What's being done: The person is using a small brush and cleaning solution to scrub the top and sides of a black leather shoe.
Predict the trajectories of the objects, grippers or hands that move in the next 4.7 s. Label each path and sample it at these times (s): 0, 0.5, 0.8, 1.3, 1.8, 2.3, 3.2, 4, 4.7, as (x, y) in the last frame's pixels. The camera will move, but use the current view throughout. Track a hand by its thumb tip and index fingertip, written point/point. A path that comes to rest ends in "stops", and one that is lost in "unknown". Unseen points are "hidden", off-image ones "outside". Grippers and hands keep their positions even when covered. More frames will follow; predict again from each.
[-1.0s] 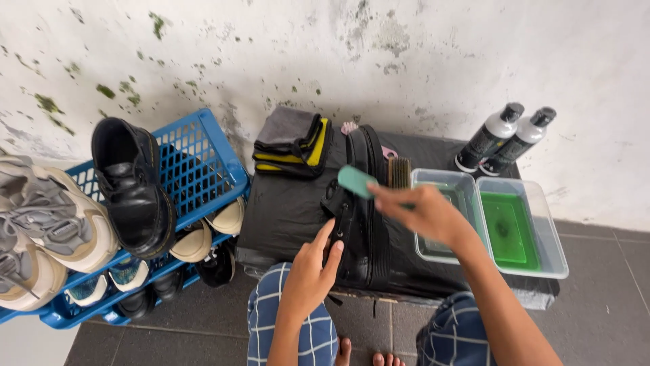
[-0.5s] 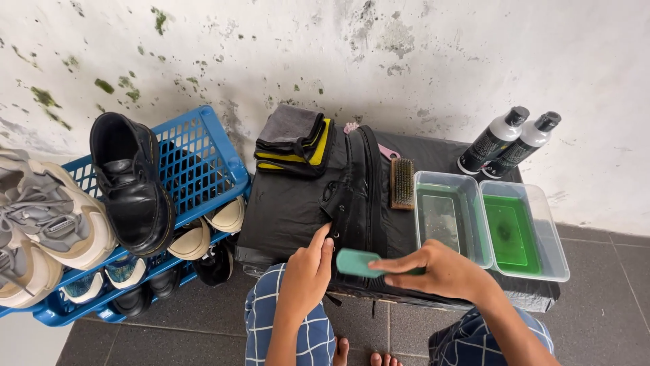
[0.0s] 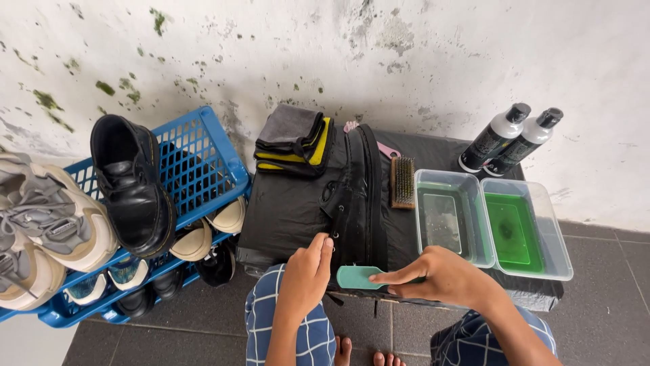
teal cleaning brush: (374, 278) (378, 172) (374, 214) (389, 203) (378, 254) (441, 168) (454, 164) (450, 171) (370, 251)
black leather shoe: (357, 208) (359, 210) (358, 209) (359, 208) (357, 208) (365, 210) (355, 229) (349, 221) (356, 211)
left hand: (330, 242)/(332, 253) (341, 247)/(327, 219) (342, 248)/(330, 221) (339, 245)/(333, 243) (340, 246)/(332, 249) (371, 277)/(354, 252) (348, 240)/(348, 196) (367, 151)/(359, 152) (368, 186)/(359, 186)
right hand: (392, 294)/(370, 280) (389, 191)/(379, 171) (391, 236)/(375, 218) (401, 226)/(388, 207) (400, 275)/(377, 263) (445, 197)/(440, 172) (453, 197)/(450, 172) (446, 196)/(444, 175) (389, 260)/(374, 235)

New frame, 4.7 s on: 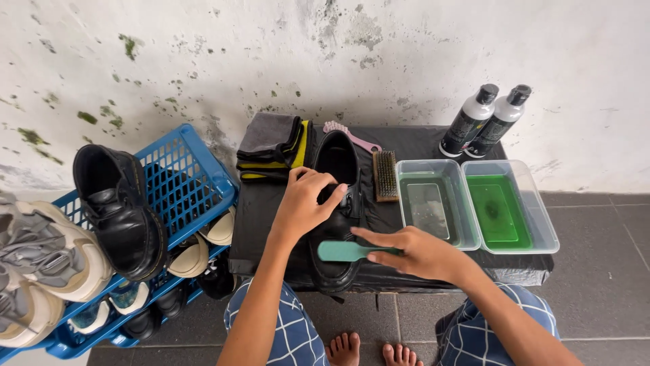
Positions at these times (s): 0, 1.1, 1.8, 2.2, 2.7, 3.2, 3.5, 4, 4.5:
teal cleaning brush: (353, 251) (345, 249) (355, 252) (351, 266) (348, 255) (345, 256) (351, 257) (347, 267) (432, 198)
left hand: (345, 187)/(337, 188) (334, 190)/(336, 194) (332, 192)/(335, 194) (332, 193)/(335, 193) (332, 192)/(336, 192) (331, 191)/(334, 191) (330, 193)/(333, 190) (324, 198)/(332, 187) (333, 201)/(331, 191)
right hand: (372, 257)/(356, 235) (356, 250)/(371, 258) (367, 252)/(388, 264) (363, 260)/(378, 271) (363, 251)/(358, 252) (364, 253)/(346, 242) (371, 259)/(352, 251) (365, 273)/(353, 270) (448, 225)/(447, 205)

